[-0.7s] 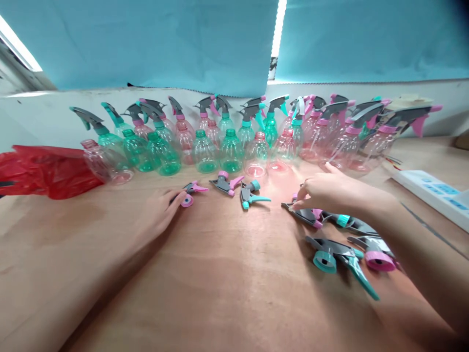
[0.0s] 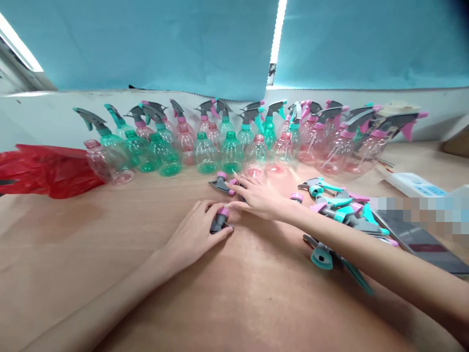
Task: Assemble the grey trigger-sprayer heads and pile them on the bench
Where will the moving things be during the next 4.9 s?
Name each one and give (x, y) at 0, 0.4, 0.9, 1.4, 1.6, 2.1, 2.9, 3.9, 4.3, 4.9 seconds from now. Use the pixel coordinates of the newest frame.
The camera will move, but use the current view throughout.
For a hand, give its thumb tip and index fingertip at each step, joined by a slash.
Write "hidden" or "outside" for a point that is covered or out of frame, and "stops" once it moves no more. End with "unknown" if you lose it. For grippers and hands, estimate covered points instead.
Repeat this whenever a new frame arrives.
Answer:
grey and pink sprayer head: (219, 219) (185, 249) (201, 248) (253, 248) (261, 250) (262, 238) (252, 235) (248, 231) (245, 233) (243, 232)
grey and pink sprayer head: (223, 185) (215, 192) (216, 211) stops
grey and teal sprayer head: (246, 190) (244, 189) (253, 218) (252, 210) stops
white round gasket: hidden hidden (212, 239) (264, 246) (271, 243) (274, 237) hidden hidden hidden hidden
left hand: (231, 228)/(229, 209) (197, 262)/(202, 228) (207, 249)/(210, 227) (257, 257)/(264, 239) (265, 259)/(269, 236) (267, 248)/(269, 222) (256, 242)/(263, 233) (253, 239)/(257, 234) (253, 239)/(256, 229) (247, 235)/(254, 222)
right hand: (229, 206)/(226, 184) (217, 220)/(214, 200) (251, 214)/(246, 196) (291, 259)/(283, 225) (296, 269)/(286, 233) (285, 247)/(274, 235) (265, 241)/(270, 237) (270, 237)/(265, 236) (266, 233)/(256, 236) (262, 235)/(255, 242)

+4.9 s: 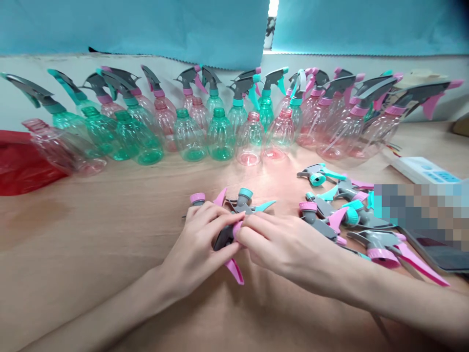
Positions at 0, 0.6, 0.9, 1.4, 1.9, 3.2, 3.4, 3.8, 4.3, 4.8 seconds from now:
grey and pink sprayer head: (229, 242) (235, 239) (235, 241) (237, 240) (237, 241) (236, 243) (238, 246) (239, 249) (240, 257) (240, 259)
white round gasket: hidden hidden (244, 232) (237, 233) (235, 234) (236, 237) (236, 239) (238, 241) (245, 249) hidden
left hand: (237, 236)/(246, 221) (242, 237)/(241, 224) (247, 243)/(239, 220) (247, 245)/(245, 218) (247, 244)/(243, 224) (248, 247)/(244, 231) (248, 250)/(245, 232) (248, 252)/(244, 235) (256, 263)/(251, 254) (254, 261)/(252, 271)
right hand: (254, 240)/(247, 247) (276, 211)/(291, 235) (265, 228)/(298, 206) (259, 228)/(263, 231) (251, 235)/(249, 233) (252, 239)/(246, 236) (254, 242)/(245, 231) (249, 246)/(242, 233) (263, 248)/(258, 247) (262, 244)/(257, 259)

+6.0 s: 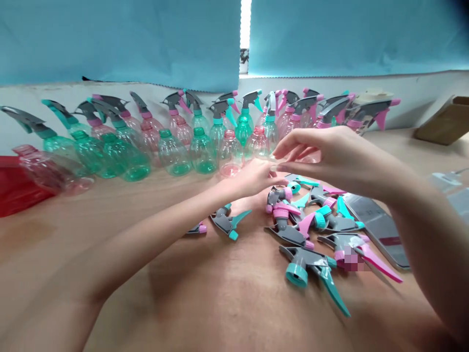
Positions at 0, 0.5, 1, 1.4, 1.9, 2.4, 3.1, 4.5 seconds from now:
grey and pink sprayer head: (197, 230) (197, 230) (206, 231) (215, 231) (227, 260) (218, 253) (218, 263) (212, 260)
white round gasket: hidden hidden hidden (202, 229) (208, 260) hidden hidden hidden
left hand: (285, 180)/(283, 177) (187, 193)/(177, 201) unknown
right hand: (281, 167)/(279, 162) (250, 197)/(248, 189) (236, 209)/(231, 202) (227, 225)/(225, 227) (226, 259)/(223, 269) (207, 271)/(224, 255) (214, 275)/(220, 270) (220, 261)/(212, 268)

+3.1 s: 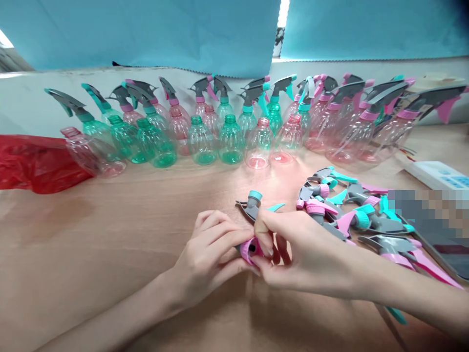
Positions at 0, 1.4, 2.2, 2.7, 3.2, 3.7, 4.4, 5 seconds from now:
grey and pink sprayer head: (248, 250) (241, 245) (240, 246) (239, 241) (240, 241) (240, 244) (246, 248) (244, 245)
white round gasket: hidden hidden (253, 227) (247, 239) (246, 240) (245, 242) (251, 245) (250, 242)
left hand: (252, 258)/(254, 240) (253, 254)/(250, 239) (259, 256)/(249, 235) (257, 257)/(248, 229) (258, 255)/(251, 231) (257, 258)/(249, 241) (257, 260)/(254, 253) (257, 258)/(259, 237)
right hand: (262, 261)/(273, 256) (265, 248)/(263, 253) (272, 238)/(268, 252) (263, 241)/(273, 228) (268, 238)/(264, 241) (262, 241)/(263, 249) (265, 243)/(265, 249) (269, 237)/(267, 239)

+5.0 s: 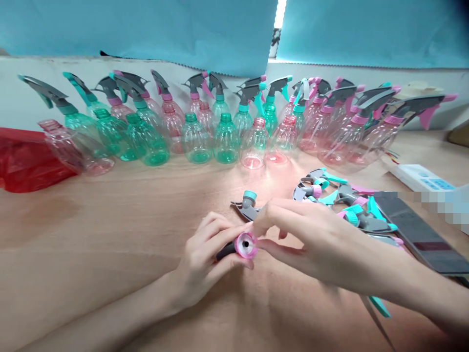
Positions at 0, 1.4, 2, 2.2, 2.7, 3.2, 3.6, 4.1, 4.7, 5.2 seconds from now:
grey and pink sprayer head: (240, 247) (240, 237) (245, 246) (270, 235) (320, 187) (310, 201) (315, 209) hidden hidden (306, 193)
grey and teal sprayer head: (247, 207) (247, 207) (247, 207) (247, 207) (254, 212) (259, 214) (270, 231) (269, 244) (258, 237) (251, 228)
white round gasket: (245, 244) (242, 237) (249, 243) (271, 232) hidden hidden hidden hidden hidden hidden
white round gasket: hidden hidden hidden hidden hidden hidden (267, 226) (269, 239) (258, 230) (257, 222)
left hand: (253, 260)/(255, 239) (247, 254)/(243, 221) (249, 266)/(235, 230) (238, 251)/(242, 222) (261, 200)/(245, 198) (265, 203)/(261, 190) (271, 236)/(276, 217) (270, 247)/(279, 233) (257, 240)/(262, 223) (246, 230)/(252, 223)
right hand: (265, 239)/(263, 241) (265, 250)/(250, 226) (252, 253)/(242, 246) (274, 243)/(262, 230) (325, 189)/(313, 187) (320, 212)/(299, 213) (315, 219)/(305, 218) (288, 240)/(294, 247) (269, 239)/(279, 222) (263, 234)/(265, 223)

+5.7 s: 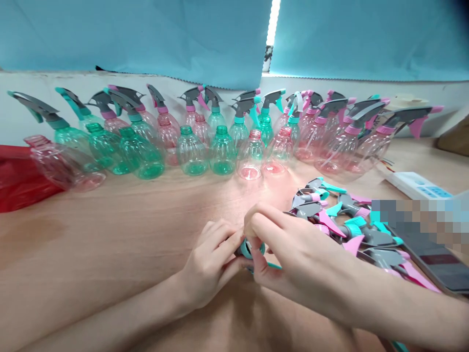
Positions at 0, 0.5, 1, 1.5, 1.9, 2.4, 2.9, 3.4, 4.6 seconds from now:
grey and teal sprayer head: (251, 251) (250, 250) (251, 251) (250, 251) (251, 250) (251, 250) (254, 257) (256, 256) (266, 250)
white round gasket: (258, 236) (257, 228) (252, 244) (251, 244) (251, 244) (251, 242) (252, 245) (253, 248) (265, 233)
left hand: (249, 252)/(253, 246) (253, 255)/(257, 227) (253, 259)/(255, 234) (253, 259)/(255, 239) (253, 258)/(257, 235) (255, 257)/(255, 237) (258, 264)/(263, 232) (257, 266)/(262, 227) (268, 245)/(263, 217)
right hand: (267, 251)/(260, 259) (271, 228)/(271, 225) (266, 237)/(267, 238) (270, 242)/(268, 244) (269, 242)/(269, 238) (267, 237)/(264, 238) (262, 247)/(245, 235) (267, 244)/(257, 236) (350, 235)/(341, 221)

